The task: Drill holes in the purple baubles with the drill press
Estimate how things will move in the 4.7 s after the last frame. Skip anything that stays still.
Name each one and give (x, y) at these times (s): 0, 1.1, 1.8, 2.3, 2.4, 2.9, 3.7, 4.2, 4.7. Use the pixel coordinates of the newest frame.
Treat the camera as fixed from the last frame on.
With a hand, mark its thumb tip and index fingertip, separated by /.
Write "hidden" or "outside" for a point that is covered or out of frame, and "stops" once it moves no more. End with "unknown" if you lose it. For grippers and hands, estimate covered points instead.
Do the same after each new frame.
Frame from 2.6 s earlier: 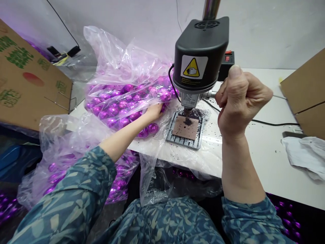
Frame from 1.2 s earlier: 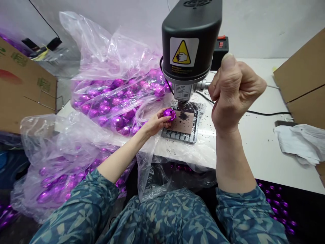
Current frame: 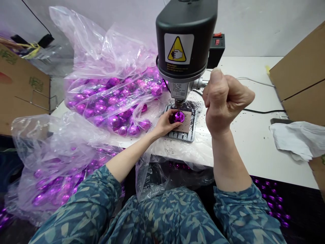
shiny purple bauble: hidden hidden hidden hidden (149, 103) (166, 110) (177, 114) (179, 118) (179, 118)
drill press feed lever: (206, 85) (205, 93) (205, 82) (206, 81) (206, 81) (207, 82) (208, 84) (207, 83) (205, 84)
left hand: (183, 123)/(179, 112) (183, 123)/(179, 112) (174, 170)/(177, 161) (145, 109)/(148, 107) (149, 111)/(153, 106) (166, 107)/(165, 103) (179, 118)/(173, 111) (181, 124)/(177, 112) (182, 124)/(178, 112)
right hand: (215, 70)/(212, 104) (202, 103)/(205, 121) (226, 19)/(217, 76) (227, 19)/(218, 77) (227, 19)/(218, 77) (235, 21)/(218, 81) (254, 35)/(220, 77) (245, 33)/(219, 81) (210, 80)/(211, 110)

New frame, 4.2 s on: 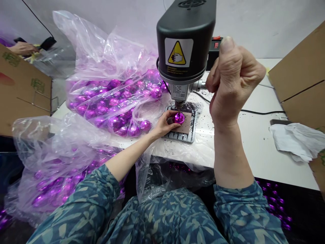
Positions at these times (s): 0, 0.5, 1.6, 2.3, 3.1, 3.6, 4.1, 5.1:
shiny purple bauble: (179, 119) (179, 119) (174, 130) hidden hidden hidden hidden hidden
shiny purple bauble: hidden hidden hidden hidden hidden (160, 107) (164, 113) (175, 116)
left hand: (181, 125)/(177, 114) (182, 125)/(178, 114) (179, 137)/(174, 127) (151, 110)/(155, 105) unknown
right hand: (241, 39)/(218, 83) (209, 82)/(211, 112) (222, 34)/(213, 85) (226, 40)/(213, 88) (224, 44)/(215, 93) (221, 48)/(213, 94) (224, 47)/(213, 94) (238, 52)/(212, 97)

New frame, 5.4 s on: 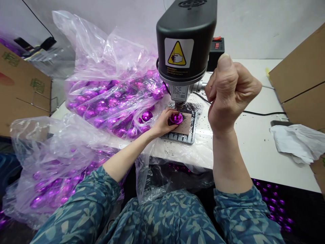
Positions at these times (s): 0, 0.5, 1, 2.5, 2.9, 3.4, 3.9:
shiny purple bauble: (147, 117) (147, 117) (147, 117) (147, 117) (153, 115) (160, 112) (165, 115)
left hand: (178, 125)/(179, 114) (182, 125)/(178, 114) (182, 125)/(177, 114) (176, 188)/(181, 181) (148, 115)/(153, 113) (161, 105)/(163, 105) (163, 107)/(167, 109)
right hand: (242, 52)/(214, 99) (224, 60)/(213, 101) (210, 88)/(211, 115) (222, 40)/(215, 90) (223, 44)/(213, 91) (224, 45)/(215, 93) (224, 48)/(215, 95)

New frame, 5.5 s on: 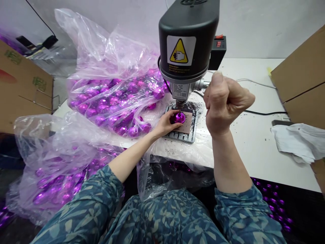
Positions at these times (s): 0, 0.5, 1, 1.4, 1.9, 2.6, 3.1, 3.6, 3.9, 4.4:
shiny purple bauble: (180, 118) (179, 118) (179, 117) (176, 173) hidden hidden hidden hidden hidden hidden
shiny purple bauble: hidden hidden hidden hidden hidden (172, 117) (177, 119) stops
left hand: (182, 124)/(180, 111) (182, 124)/(180, 112) (182, 124)/(178, 112) (176, 183)/(182, 170) (155, 109)/(159, 105) (174, 120)/(172, 109) (180, 124)/(179, 113) (183, 124)/(178, 113) stops
right hand: (216, 72)/(212, 107) (207, 96)/(207, 118) (215, 67)/(211, 103) (228, 39)/(220, 89) (223, 45)/(216, 92) (230, 46)/(217, 92) (232, 46)/(217, 90) (219, 68)/(213, 104) (211, 84)/(213, 112) (205, 100)/(207, 120)

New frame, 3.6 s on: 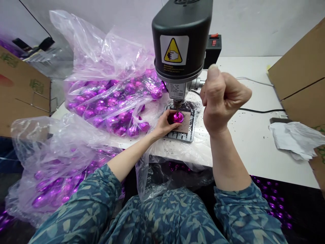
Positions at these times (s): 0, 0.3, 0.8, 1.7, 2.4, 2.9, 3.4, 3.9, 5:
shiny purple bauble: (178, 118) (178, 118) (178, 118) (175, 173) hidden hidden hidden hidden hidden
clear plastic bag of purple baubles: (111, 90) (111, 90) (111, 90) (111, 90) (111, 90) (111, 90) (100, 85) (89, 80) (94, 83)
drill press feed lever: (203, 83) (202, 84) (203, 89) (203, 84) (203, 81) (204, 79) (205, 81) (198, 76) (198, 70)
left hand: (181, 124)/(176, 112) (182, 124)/(177, 112) (182, 123)/(177, 113) (176, 181)/(180, 170) (154, 102)/(157, 97) (158, 105)/(158, 107) unknown
right hand: (212, 66)/(209, 103) (206, 82)/(209, 111) (201, 99)/(204, 118) unknown

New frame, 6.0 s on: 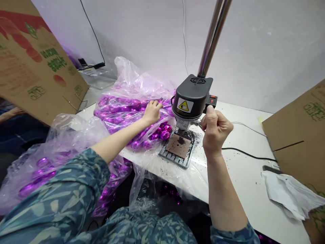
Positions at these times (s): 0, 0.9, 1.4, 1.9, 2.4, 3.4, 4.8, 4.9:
shiny purple bauble: hidden (168, 139) (175, 140) (178, 143) (178, 142) (177, 142) hidden hidden
shiny purple bauble: hidden (165, 129) (165, 129) (165, 129) (165, 129) (165, 129) (173, 138) (175, 139)
drill press feed lever: (201, 124) (195, 125) stops
left hand: (158, 115)/(163, 109) (168, 138)/(169, 134) (176, 144)/(175, 136) (179, 148)/(179, 138) (179, 148)/(178, 138) (179, 148)/(176, 138) (175, 139)/(174, 134) (176, 142)/(175, 134)
right hand: (208, 106)/(205, 129) (209, 106)/(205, 127) (209, 107)/(206, 127) (208, 108)/(206, 127) (200, 123)/(201, 142) (205, 103)/(203, 122) (211, 110)/(208, 123) (210, 109)/(208, 123)

